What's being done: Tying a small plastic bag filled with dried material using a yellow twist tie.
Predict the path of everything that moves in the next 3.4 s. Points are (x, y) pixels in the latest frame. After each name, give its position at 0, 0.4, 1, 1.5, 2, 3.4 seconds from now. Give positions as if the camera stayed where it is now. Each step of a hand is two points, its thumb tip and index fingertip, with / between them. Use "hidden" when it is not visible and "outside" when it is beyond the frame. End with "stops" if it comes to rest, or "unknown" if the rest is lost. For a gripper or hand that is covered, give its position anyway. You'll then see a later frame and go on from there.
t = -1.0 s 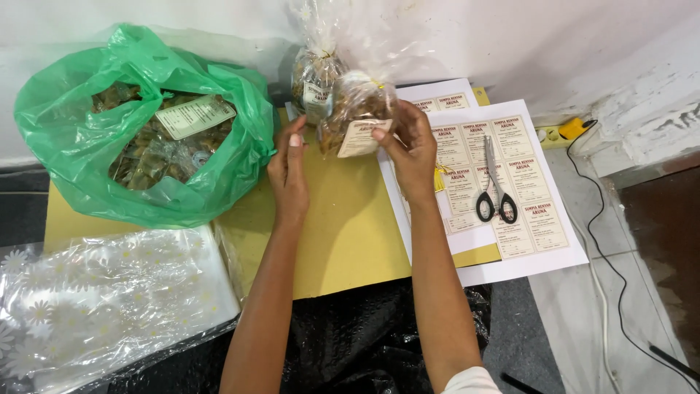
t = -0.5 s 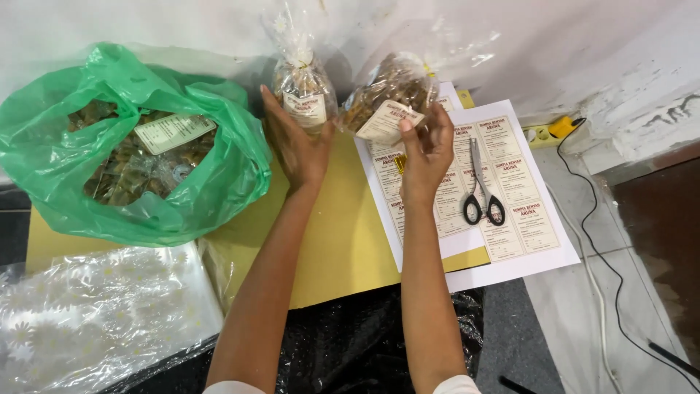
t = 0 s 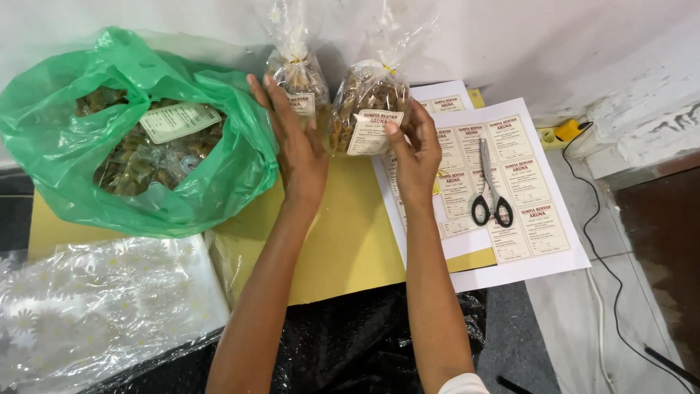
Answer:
clear labeled snack bag with yellow twist tie: (370, 111) (353, 121) (370, 80) (360, 76) stops
left hand: (313, 117)/(273, 81) (323, 145)/(310, 116) (351, 148)/(344, 108) (352, 153)/(338, 111) (352, 153)/(338, 111) (339, 159)/(329, 116)
right hand: (392, 124)/(411, 99) (383, 126)/(394, 99) (390, 88)/(406, 69) (385, 86)/(398, 63) (399, 82)/(407, 63) (389, 84)/(403, 63)

